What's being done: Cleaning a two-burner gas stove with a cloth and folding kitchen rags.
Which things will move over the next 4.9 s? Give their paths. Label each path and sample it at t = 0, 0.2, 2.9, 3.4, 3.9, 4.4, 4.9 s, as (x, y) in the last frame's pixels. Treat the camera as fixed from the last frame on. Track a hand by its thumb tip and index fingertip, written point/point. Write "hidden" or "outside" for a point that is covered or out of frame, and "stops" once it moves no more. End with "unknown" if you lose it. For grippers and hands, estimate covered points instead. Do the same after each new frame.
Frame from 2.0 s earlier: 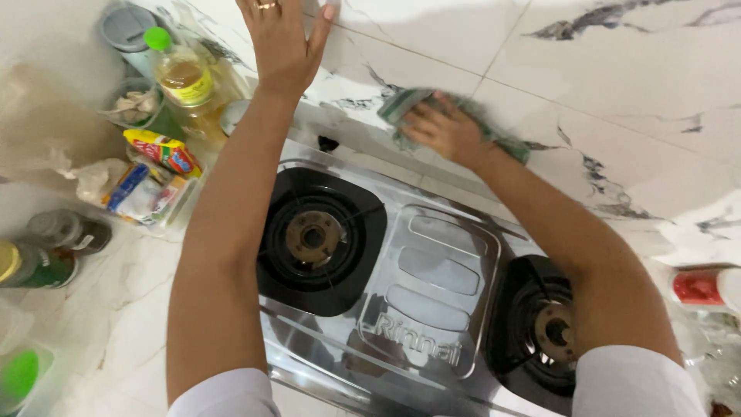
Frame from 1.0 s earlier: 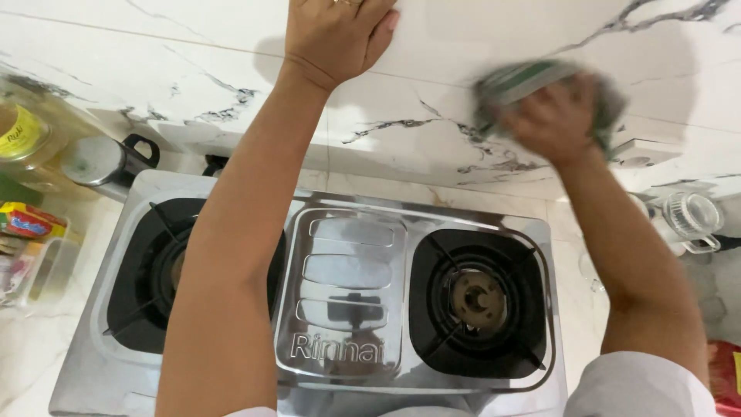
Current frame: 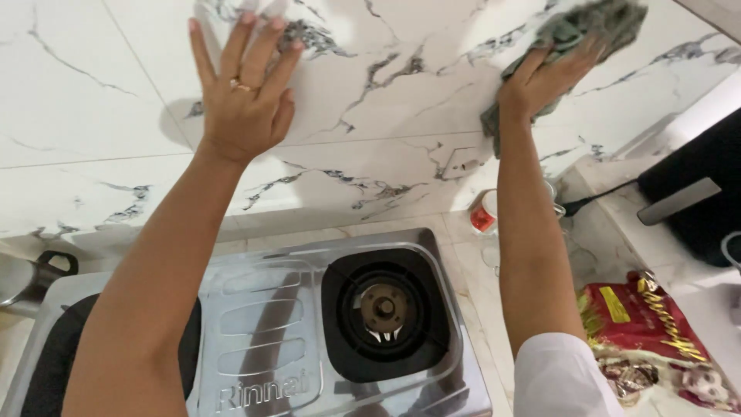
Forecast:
green striped cloth: (567, 52) (508, 66) (396, 104) (408, 155) (420, 256) (447, 338) (416, 344)
black square burner grate: (384, 314) (384, 314) (384, 314) (384, 314) (384, 314) (384, 314) (363, 314)
left hand: (279, 81)/(296, 43) (372, 61)/(400, 21) (320, 132)/(321, 96) outside outside outside outside
right hand: (544, 51)/(587, 40) (476, 70)/(511, 45) (390, 118)/(388, 85) (413, 166)/(407, 164) (426, 249)/(422, 249) (448, 307)/(445, 293) (393, 328)/(409, 312)

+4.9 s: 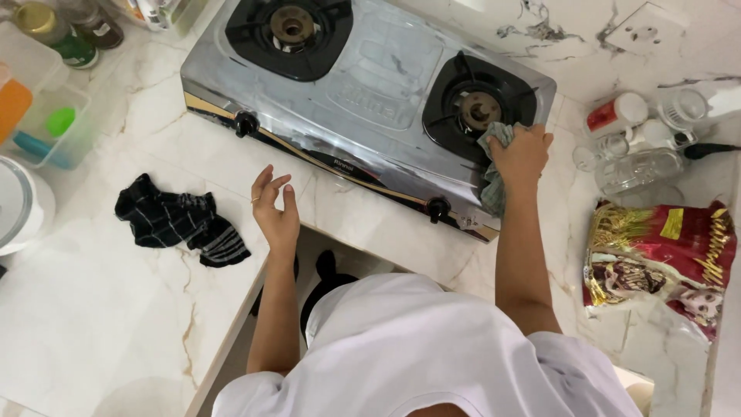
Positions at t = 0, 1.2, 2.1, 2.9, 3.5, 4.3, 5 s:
green striped cloth: (498, 162) (320, 175) (201, 192) (189, 205) (255, 260) (274, 191) (360, 218)
black checked rag: (182, 222) (159, 238) (70, 294) stops
black square burner grate: (478, 109) (251, 157) (112, 209) outside (29, 290) (145, 237) (190, 201)
left hand: (288, 188)/(289, 178) (114, 264)/(105, 257) (129, 245)/(135, 231) (40, 350)/(38, 326) (66, 336)/(66, 308) (150, 275)/(163, 258) (180, 227)/(195, 216)
right hand: (490, 139)/(510, 136) (305, 166)/(314, 158) (186, 185)/(188, 172) (169, 231)/(136, 227) (254, 258)/(244, 255) (260, 203)/(254, 174) (344, 226)/(348, 200)

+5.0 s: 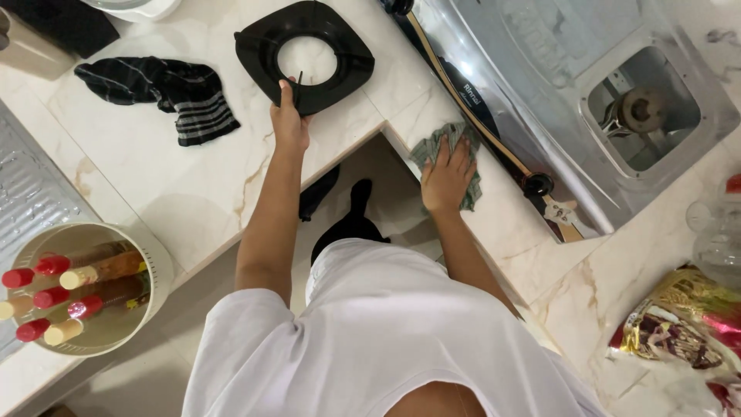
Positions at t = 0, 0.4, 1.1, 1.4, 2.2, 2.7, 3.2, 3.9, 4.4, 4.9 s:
green striped cloth: (447, 160) (476, 209) (404, 125) (362, 137) (403, 126) (453, 219) outside outside (347, 46) (349, 49)
black square burner grate: outside outside outside outside hidden hidden outside outside (304, 42) (301, 52)
left hand: (281, 80)/(296, 78) (277, 70)/(285, 74) (268, 88)/(267, 91) (272, 96)/(270, 94) (283, 130)/(276, 116) (326, 124)/(323, 110) (303, 68)/(300, 54) (247, 47)/(245, 35) (230, 63)/(223, 49) (257, 86)/(235, 68)
right hand: (427, 160)/(446, 136) (452, 212)/(470, 192) (386, 129)/(392, 110) (349, 154)/(342, 129) (403, 143)/(388, 120) (444, 200)/(454, 199) outside outside (347, 65)/(345, 45) (348, 69)/(340, 45)

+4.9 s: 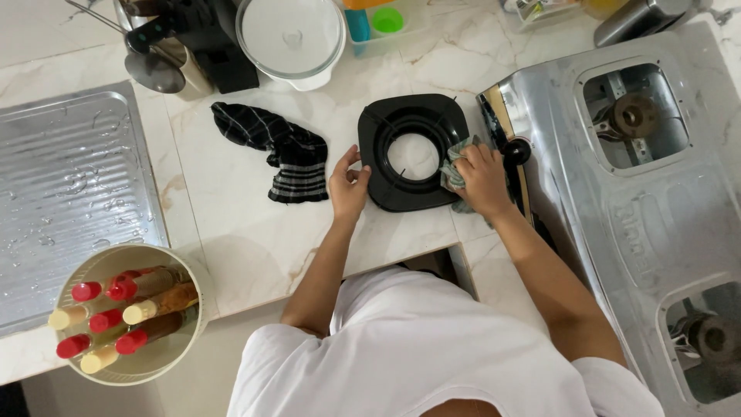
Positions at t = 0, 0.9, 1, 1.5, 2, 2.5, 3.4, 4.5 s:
green striped cloth: (461, 171) (620, 172) (603, 194) (714, 238) (712, 242) (667, 179) outside outside
left hand: (366, 169)/(352, 146) (352, 162)/(346, 153) (378, 162)/(376, 155) (490, 193)/(495, 187) (623, 193)/(642, 182) (626, 197)/(633, 161) (634, 205)/(657, 175) (637, 196)/(649, 171)
right hand: (452, 185)/(455, 167) (616, 152)/(632, 148) (598, 175)/(619, 163) (697, 213)/(726, 210) (691, 227)/(721, 219) (641, 171)/(672, 149) outside outside

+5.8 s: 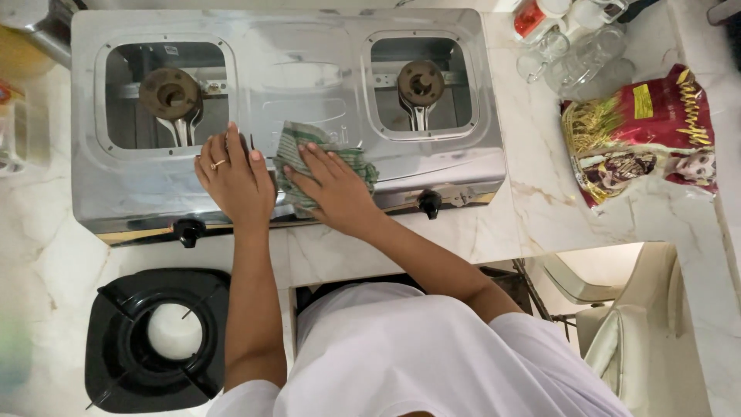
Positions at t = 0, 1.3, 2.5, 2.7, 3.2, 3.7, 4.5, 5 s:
green striped cloth: (322, 166) (185, 19) (184, 165) (111, 159) (194, 154) (274, 177) (326, 244) (237, 168)
left hand: (254, 148)/(235, 126) (261, 156)/(236, 130) (190, 268)/(179, 260) (191, 275)/(178, 267) (204, 263)/(193, 250) (252, 267)/(246, 254) (322, 276)/(278, 260) (271, 189)/(237, 171)
right hand: (308, 207)/(295, 163) (169, 36)/(154, 13) (205, 217)/(145, 217) (104, 211)/(61, 200) (192, 202)/(154, 174) (251, 215)/(214, 197) (333, 248)/(320, 224) (363, 195)/(357, 168)

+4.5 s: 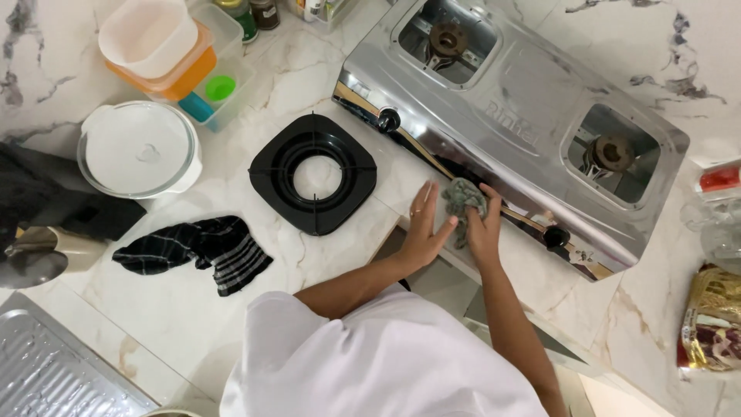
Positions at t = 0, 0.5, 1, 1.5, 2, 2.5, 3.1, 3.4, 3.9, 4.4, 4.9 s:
green striped cloth: (463, 206) (465, 107) (446, 111) (363, 40) (354, 74) (409, 82) (454, 129) (537, 195) (481, 177) (606, 227) (564, 285)
left hand: (452, 219)/(435, 184) (471, 137)/(462, 110) (473, 132)/(482, 100) (381, 33)/(371, 6) (367, 67)/(340, 53) (441, 107)/(420, 67) (487, 149)/(480, 118) (543, 231)/(574, 199) (483, 201)/(521, 175) (604, 260)/(644, 258) (595, 315)/(605, 307)
right hand: (467, 212)/(471, 189) (540, 181)/(542, 165) (525, 178)/(540, 162) (524, 170)/(540, 158) (527, 171)/(542, 159) (526, 174)/(541, 162) (567, 229)/(577, 218) (585, 286)/(586, 277) (612, 343)/(609, 336) (627, 356)/(624, 348) (627, 369)/(634, 364)

